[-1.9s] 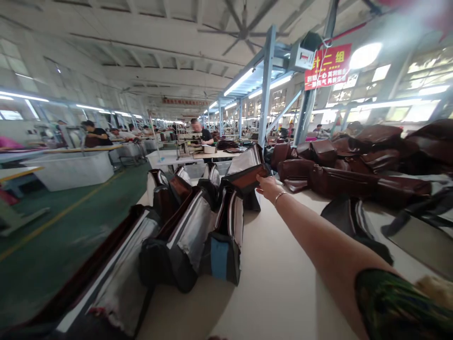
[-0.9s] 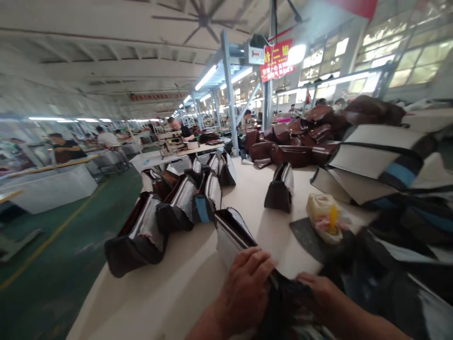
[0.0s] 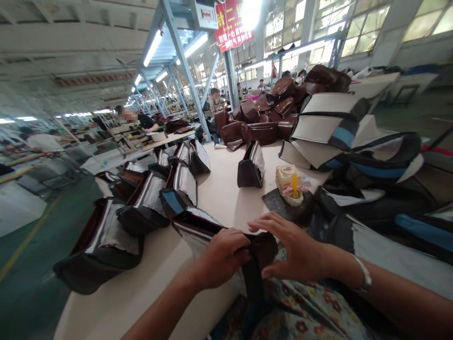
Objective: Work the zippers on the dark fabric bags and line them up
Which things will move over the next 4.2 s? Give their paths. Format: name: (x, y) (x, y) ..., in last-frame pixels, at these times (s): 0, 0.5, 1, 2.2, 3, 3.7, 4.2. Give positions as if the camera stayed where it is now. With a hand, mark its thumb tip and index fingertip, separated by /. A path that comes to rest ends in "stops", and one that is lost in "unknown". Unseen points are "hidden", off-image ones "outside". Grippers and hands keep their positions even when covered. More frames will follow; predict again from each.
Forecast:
black and brown bag with pale lining: (230, 257) (239, 277) (236, 280) (236, 274) (232, 278) (231, 294) (186, 293)
left hand: (250, 256)/(244, 260) (238, 246)/(230, 251) (241, 254)/(234, 256) (239, 241)/(241, 251) (246, 252)/(237, 262) (241, 242)/(229, 271) (186, 249)/(170, 265)
right hand: (265, 278)/(251, 227) (247, 258)/(247, 236) (249, 262)/(254, 245) (249, 240)/(250, 240) (255, 242)/(252, 255) (250, 257)/(257, 261) (226, 267)/(224, 249)

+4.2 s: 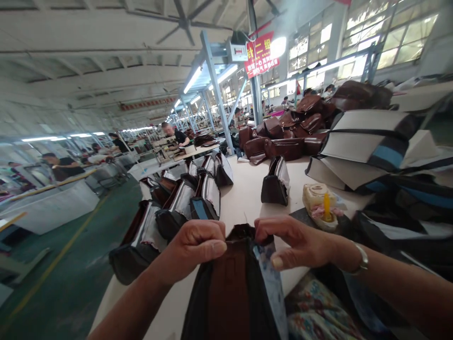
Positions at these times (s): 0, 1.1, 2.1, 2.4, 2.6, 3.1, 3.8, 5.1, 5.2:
black and brown bag with pale lining: (235, 288) (233, 309) (239, 305) (235, 305) (234, 311) (245, 313) (235, 314) stops
left hand: (236, 249)/(218, 262) (249, 296)/(245, 296) (238, 284)/(240, 295) (243, 272)/(240, 299) (247, 286)/(230, 306) (239, 295)/(233, 311) (233, 282)/(223, 307) (239, 290)/(242, 303) (239, 293)/(243, 305)
right hand: (271, 272)/(264, 257) (256, 296)/(260, 285) (261, 283)/(259, 285) (263, 289)/(252, 296) (261, 300)/(256, 309) (250, 288)/(264, 302) (245, 278)/(271, 289) (256, 295)/(258, 299) (259, 296)/(259, 299)

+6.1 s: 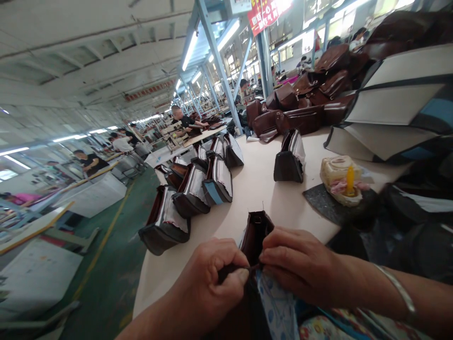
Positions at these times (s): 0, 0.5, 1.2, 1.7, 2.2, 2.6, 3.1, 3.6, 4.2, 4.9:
black and brown bag with pale lining: (255, 293) (254, 295) (249, 296) (240, 300) (237, 304) (234, 303) (234, 308) (236, 308) (238, 300) (255, 296)
left hand: (240, 275)/(244, 286) (248, 286)/(249, 290) (247, 257)/(236, 278) (237, 280)/(234, 273) (235, 267)/(228, 278) (237, 251)/(236, 267) (242, 278)/(230, 296) (245, 282)/(244, 290) (252, 274)/(240, 289) (245, 279)/(246, 293)
right hand: (272, 270)/(264, 269) (268, 260)/(273, 269) (267, 265)/(275, 267) (260, 260)/(271, 265) (246, 279)/(252, 277) (246, 274)/(247, 281) (259, 300)/(245, 300) (261, 300)/(248, 292) (263, 304)/(249, 290) (258, 269)/(281, 272)

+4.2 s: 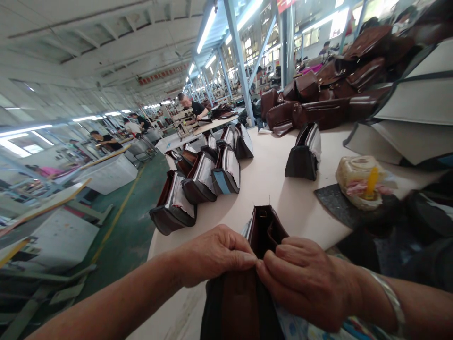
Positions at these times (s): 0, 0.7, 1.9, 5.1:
black and brown bag with pale lining: (248, 288) (266, 286) (255, 293) (269, 230)
left hand: (265, 265)/(249, 277) (256, 268)/(256, 282) (254, 265)/(251, 273) (292, 263)/(284, 256)
right hand: (274, 295)/(259, 279) (271, 261)/(294, 266) (264, 286)/(292, 276) (298, 250)/(301, 249)

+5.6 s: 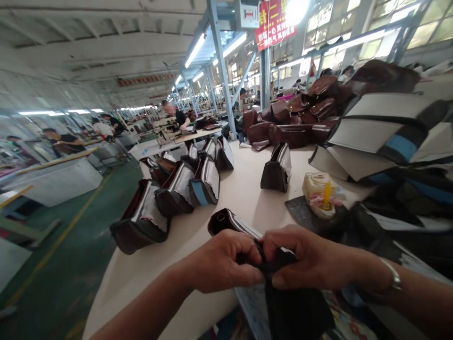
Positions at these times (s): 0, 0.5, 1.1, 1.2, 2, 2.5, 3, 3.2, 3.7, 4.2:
black and brown bag with pale lining: (273, 283) (273, 275) (270, 267) (266, 268) (262, 275) (262, 276) (263, 279) (269, 279) (263, 286) (254, 291)
left hand: (264, 282)/(258, 278) (257, 265)/(259, 265) (252, 250)/(255, 254) (250, 246)/(253, 253) (252, 245)/(259, 255) (263, 243)/(242, 257) (266, 258)/(247, 270) (262, 264)/(249, 277) (257, 267)/(243, 280) (238, 261)/(232, 275)
right hand: (276, 295)/(277, 272) (272, 266)/(274, 265) (266, 248)/(266, 247) (265, 245)/(267, 246) (268, 248)/(268, 248) (269, 250)/(270, 259) (272, 256)/(271, 264) (275, 231)/(267, 247) (269, 268)/(267, 270) (268, 266)/(272, 268)

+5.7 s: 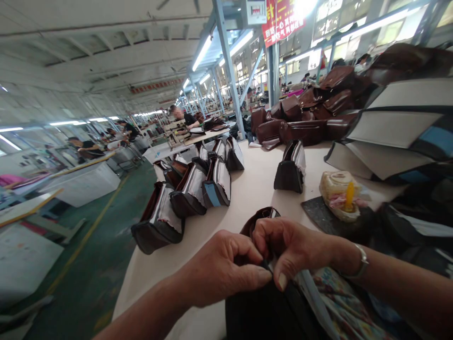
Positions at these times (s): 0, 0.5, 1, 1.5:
left hand: (272, 280)/(259, 281) (265, 284)/(263, 284) (268, 277)/(256, 280) (261, 269)/(259, 281)
right hand: (289, 305)/(268, 255) (276, 275)/(269, 258) (272, 267)/(273, 266) (270, 261)/(274, 262)

